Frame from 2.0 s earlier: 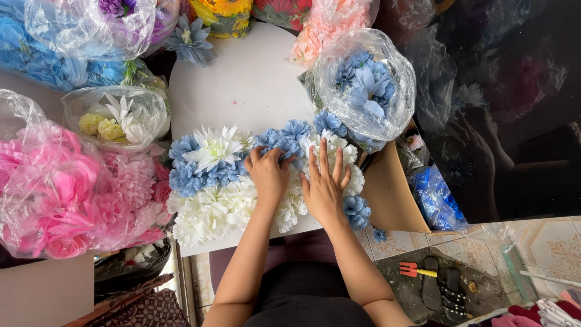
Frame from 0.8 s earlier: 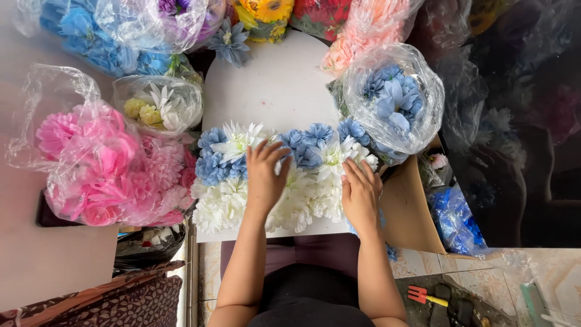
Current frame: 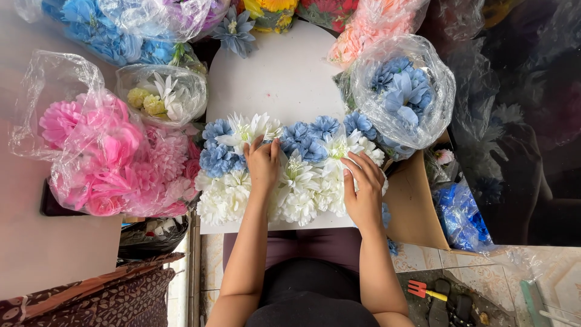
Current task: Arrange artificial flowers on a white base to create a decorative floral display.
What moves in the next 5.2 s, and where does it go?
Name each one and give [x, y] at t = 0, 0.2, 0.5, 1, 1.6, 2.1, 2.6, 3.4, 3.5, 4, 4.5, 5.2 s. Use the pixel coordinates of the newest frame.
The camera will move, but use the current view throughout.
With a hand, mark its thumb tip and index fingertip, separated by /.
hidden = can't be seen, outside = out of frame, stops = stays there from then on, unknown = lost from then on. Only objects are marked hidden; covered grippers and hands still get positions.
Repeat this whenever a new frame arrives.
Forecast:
blue ruffled flower: [291, 139] [291, 139] [296, 136] [290, 140] [265, 197] [282, 203] [306, 220] [309, 203] [312, 206] [300, 211] stops
white ruffled flower: hidden hidden hidden hidden [373, 188] [373, 188] [377, 181] [375, 177] [372, 175] [292, 197] [271, 145] [289, 148]
left hand: [277, 140]/[282, 148] [291, 148]/[287, 147] [289, 152]/[285, 148] [279, 143]/[278, 145] [253, 195]/[257, 193] [282, 205]/[278, 190] [305, 220]/[303, 202] [305, 204]/[300, 186] [314, 209]/[300, 185] [296, 213]/[300, 195] [268, 145]/[262, 140] [283, 151]/[280, 146]
right hand: [344, 171]/[340, 159] [356, 170]/[351, 159] [385, 178]/[388, 165] [373, 180]/[369, 169] [331, 194]/[330, 192] [299, 212]/[306, 209] [379, 176]/[374, 178] [358, 176]/[373, 168] [355, 177]/[372, 168] [292, 201]/[297, 193] [287, 170]/[291, 151] [306, 169]/[310, 171]

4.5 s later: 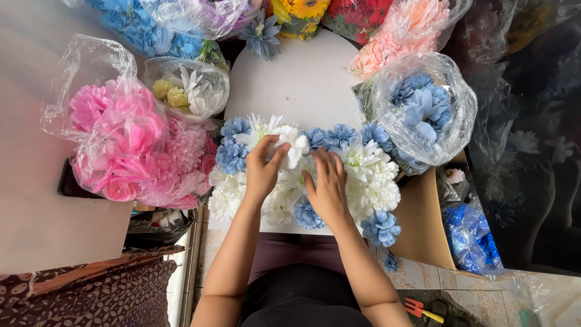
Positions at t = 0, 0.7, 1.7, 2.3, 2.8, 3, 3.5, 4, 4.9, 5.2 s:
white ruffled flower: [292, 146] [306, 150] [334, 156] [330, 156] stops
blue ruffled flower: [331, 156] [329, 154] [392, 149] [336, 162] [256, 197] [263, 195] [261, 193] [259, 196] [243, 195] [271, 205]
white ruffled flower: [316, 213] [316, 213] [316, 213] [316, 213] [316, 213] [298, 187] [297, 182] [300, 188] [306, 194] [331, 159]
left hand: [289, 146]/[284, 141] [300, 153]/[298, 148] [328, 156]/[326, 150] [317, 178]/[321, 150] [266, 211]/[262, 207] [271, 202]/[269, 199] [267, 197]/[265, 196] [268, 199]/[265, 197] [257, 194]/[254, 191] [280, 206]/[280, 203]
right hand: [304, 173]/[311, 154] [323, 174]/[325, 176] [391, 173]/[388, 164] [344, 181]/[334, 177] [300, 189]/[301, 162] [308, 184]/[300, 177] [307, 179]/[300, 173] [309, 187]/[300, 181] [309, 203]/[308, 209] [336, 169]/[334, 168]

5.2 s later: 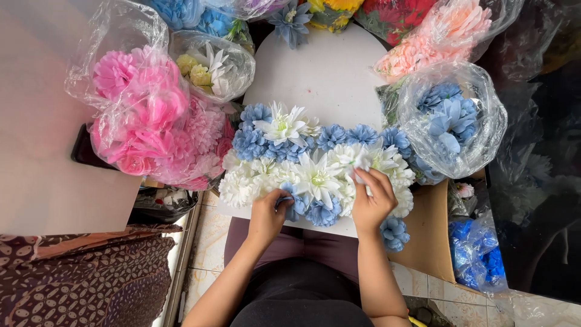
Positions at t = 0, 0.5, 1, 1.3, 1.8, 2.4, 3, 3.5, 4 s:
white ruffled flower: [352, 162] [321, 143] [318, 145] [318, 147] stops
left hand: [291, 201]/[291, 198] [294, 201]/[291, 197] [296, 200]/[293, 196] [295, 200]/[293, 196] [327, 183]/[321, 176] [321, 179]/[317, 177] [321, 180]/[317, 171] [251, 181]/[254, 175] [253, 175]/[254, 170]
right hand: [355, 172]/[354, 171] [323, 156]/[315, 154] [321, 160]/[314, 162] [317, 162]/[316, 152] [316, 210]/[324, 204] [308, 220]/[321, 210] [327, 213]/[321, 205] [293, 241]/[294, 239] [299, 232]/[299, 231]

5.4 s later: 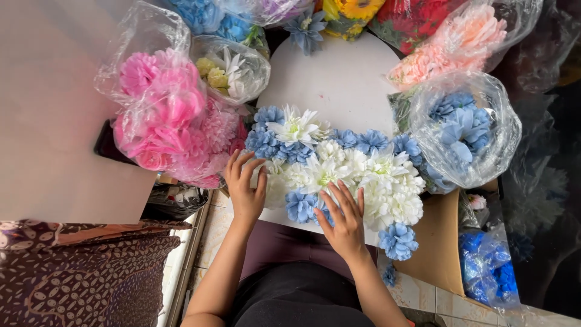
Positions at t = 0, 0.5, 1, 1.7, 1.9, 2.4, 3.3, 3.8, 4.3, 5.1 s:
blue ruffled flower: [261, 143] [261, 143] [264, 141] [279, 94] [309, 94] [304, 95] [325, 126] hidden hidden hidden
small white flower: [321, 131] [321, 131] [321, 131] [321, 131] [320, 127] [320, 120] [363, 116] [248, 124] [254, 134] [257, 133]
white spiky flower with green center: [295, 127] [295, 127] [295, 127] [295, 127] [295, 127] [295, 127] [295, 127] [295, 127] [282, 128] [292, 116]
left hand: [265, 167]/[265, 161] [266, 155]/[269, 144] [267, 146]/[265, 148] [275, 101]/[273, 98] [313, 107]/[303, 93] [303, 100]/[299, 98] [324, 123]/[318, 133] [250, 137]/[252, 125] [259, 147]/[257, 143] [259, 149]/[257, 143]
right hand: [314, 207]/[320, 191] [302, 203]/[310, 185] [304, 203]/[311, 187] [324, 136]/[325, 123] [318, 136]/[318, 131] [326, 124]/[324, 125] [365, 124]/[367, 124] [283, 132]/[290, 111] [289, 129]/[281, 127] [297, 114]/[295, 111]

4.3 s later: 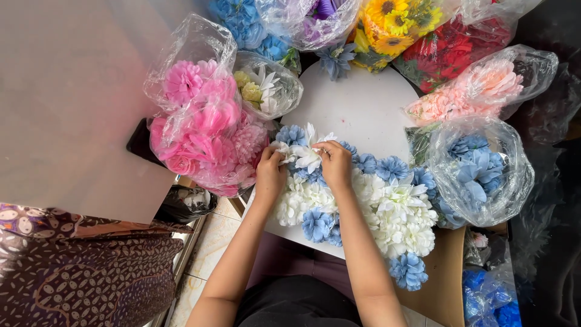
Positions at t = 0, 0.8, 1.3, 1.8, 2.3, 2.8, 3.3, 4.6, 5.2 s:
white spiky flower with green center: [311, 150] [324, 140] [317, 143] [317, 141] [317, 143] [317, 145] [322, 150] stops
left hand: [284, 165]/[284, 160] [284, 167]/[283, 161] [284, 167]/[283, 159] [285, 168]/[286, 160] [285, 172]/[284, 162] [286, 166]/[284, 162] [277, 177]/[276, 170] [331, 163]/[324, 148] [334, 156]/[328, 148]
right hand: [318, 151]/[311, 149] [328, 138]/[327, 135] [319, 147]/[317, 145] [321, 150]/[319, 146] [319, 150]/[317, 149] [317, 151]/[317, 151] [341, 170]/[352, 157] [341, 203]/[357, 184] [341, 205]/[356, 187]

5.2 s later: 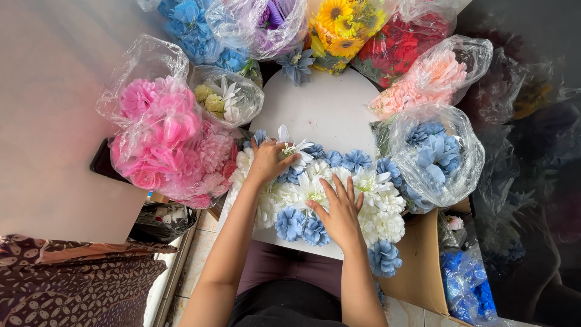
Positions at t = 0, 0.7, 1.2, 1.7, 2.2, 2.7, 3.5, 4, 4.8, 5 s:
left hand: [298, 155]/[292, 148] [294, 157]/[287, 146] [291, 155]/[288, 146] [278, 159]/[271, 142] [250, 208]/[248, 199] [228, 213]/[235, 195] [255, 208]/[254, 207] [273, 216]/[274, 200] [288, 210]/[280, 191] [288, 204]/[283, 189]
right hand: [307, 201]/[321, 182] [305, 203]/[320, 184] [297, 204]/[314, 180] [299, 201]/[312, 181] [296, 201]/[296, 183] [302, 219]/[298, 206] [329, 216]/[327, 204] [317, 223]/[355, 192] [316, 222]/[339, 193] [343, 213]/[362, 196]

